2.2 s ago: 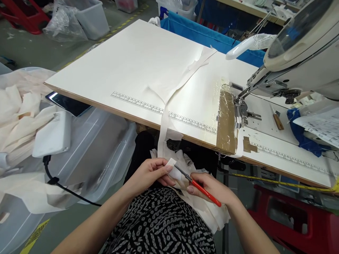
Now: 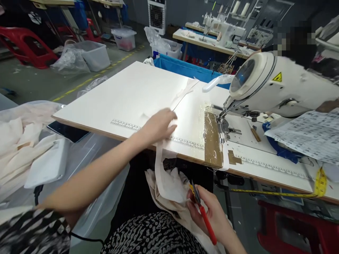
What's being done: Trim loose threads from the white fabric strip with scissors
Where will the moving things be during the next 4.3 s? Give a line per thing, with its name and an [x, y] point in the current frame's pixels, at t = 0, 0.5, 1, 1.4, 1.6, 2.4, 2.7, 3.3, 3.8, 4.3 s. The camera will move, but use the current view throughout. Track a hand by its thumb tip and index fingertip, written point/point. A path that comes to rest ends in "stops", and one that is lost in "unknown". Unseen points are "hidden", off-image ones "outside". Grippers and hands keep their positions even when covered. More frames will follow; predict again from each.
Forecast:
red and yellow handled scissors: [199, 202] [316, 248] [229, 216] [186, 200] [184, 199] [181, 197] [178, 196] [190, 200] [192, 207] [186, 200]
white fabric strip: [162, 143] [163, 135] [181, 139] [176, 141] [177, 140] [176, 139] [175, 139] [175, 137] [152, 134] [155, 136]
left hand: [131, 126]/[131, 123] [134, 103]/[132, 111] [121, 194]/[119, 198] [118, 190]/[117, 199] [118, 189]/[117, 199] [117, 189]/[115, 201] [117, 189]/[115, 201] [121, 164]/[121, 164] [112, 202]/[120, 201] [124, 191]/[123, 198]
right hand: [144, 203]/[146, 203] [227, 236]/[226, 241] unknown

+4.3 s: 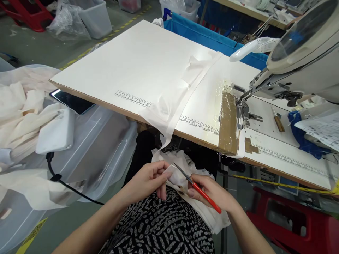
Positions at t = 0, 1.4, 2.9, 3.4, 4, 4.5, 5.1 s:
red and yellow handled scissors: [195, 186] [187, 185] hidden [193, 185] [193, 187] [191, 184] [190, 185]
white fabric strip: [171, 119] [169, 118] [192, 117] [188, 117] [187, 120] stops
right hand: [141, 195]/[154, 191] [134, 187]/[151, 186] unknown

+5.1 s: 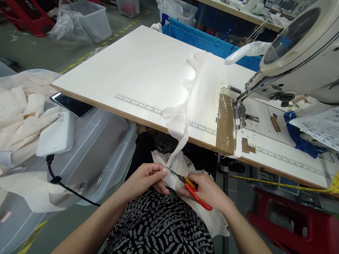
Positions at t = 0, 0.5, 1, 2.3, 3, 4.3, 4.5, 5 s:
red and yellow handled scissors: [188, 185] [190, 183] [201, 197] [233, 205] [219, 207] [192, 185] stops
white fabric strip: [182, 120] [182, 118] [190, 112] [176, 122] [170, 118] [159, 118] stops
left hand: [127, 170]/[123, 180] [127, 170]/[125, 178] [145, 132]/[138, 128] [112, 179]/[101, 185] [144, 167]/[138, 171] [139, 160]/[134, 170] stops
right hand: [134, 192]/[151, 188] [136, 193]/[153, 187] [143, 202]/[158, 198] [170, 187]/[167, 187] [160, 199]/[166, 202] [142, 190]/[155, 190] [142, 190]/[155, 191] [140, 188]/[154, 188]

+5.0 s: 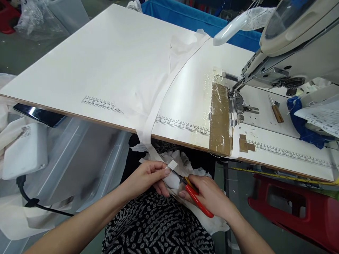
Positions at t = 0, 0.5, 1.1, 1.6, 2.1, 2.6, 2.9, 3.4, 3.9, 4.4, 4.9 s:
red and yellow handled scissors: [189, 186] [198, 181] [216, 186] [331, 250] [242, 212] [185, 188] [182, 186] [181, 185] [177, 182] [184, 180] [193, 193]
white fabric strip: [151, 116] [152, 117] [155, 119] [154, 128] [153, 126] [149, 122] [149, 120] [149, 120] [145, 119] [156, 113] [152, 111]
left hand: [130, 167]/[126, 178] [130, 171]/[131, 167] [124, 141]/[125, 131] [128, 75]/[125, 83] [119, 175]/[118, 178] [111, 181]/[113, 187] [106, 184]/[109, 192] [103, 188]/[105, 198] [104, 186]/[106, 196] [100, 164]/[107, 157] [122, 148]/[120, 152]
right hand: [135, 193]/[150, 191] [141, 186]/[146, 181] [151, 180]/[151, 175] [225, 220]/[222, 216] unknown

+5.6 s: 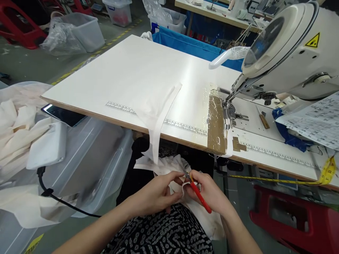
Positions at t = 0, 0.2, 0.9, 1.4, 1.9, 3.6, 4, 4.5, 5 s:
red and yellow handled scissors: [193, 186] [191, 183] [191, 188] [190, 188] [187, 185] [247, 234] [198, 185] [192, 182] [191, 182]
white fabric strip: [156, 131] [159, 136] [157, 134] [156, 134] [156, 135] [180, 172] [174, 167] [172, 165] [171, 164]
left hand: [141, 192]/[141, 180] [143, 180]/[141, 185] [130, 171]/[127, 179] [128, 170]/[126, 181] [127, 172]/[126, 182] [134, 168]/[131, 175] [133, 165]/[130, 172] [132, 161]/[128, 170] [131, 161]/[128, 171]
right hand: [145, 187]/[149, 186] [140, 186]/[148, 185] [141, 197]/[153, 195] [138, 199]/[153, 196] [134, 195]/[150, 191] [180, 223]/[183, 229] [144, 190]/[156, 190] [139, 188]/[155, 188] [138, 188]/[155, 188]

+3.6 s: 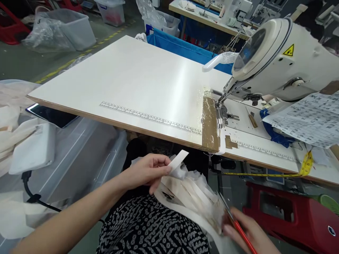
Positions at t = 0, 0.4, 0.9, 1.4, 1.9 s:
red and yellow handled scissors: [235, 222] [191, 180] [186, 178] [185, 178] [181, 177]
white fabric strip: [175, 168] [169, 164] [167, 162] [167, 162] [167, 165]
right hand: [175, 217]/[178, 224] [141, 188]/[152, 188] [136, 187]/[151, 186] [135, 186]/[152, 186] [132, 183]/[148, 182]

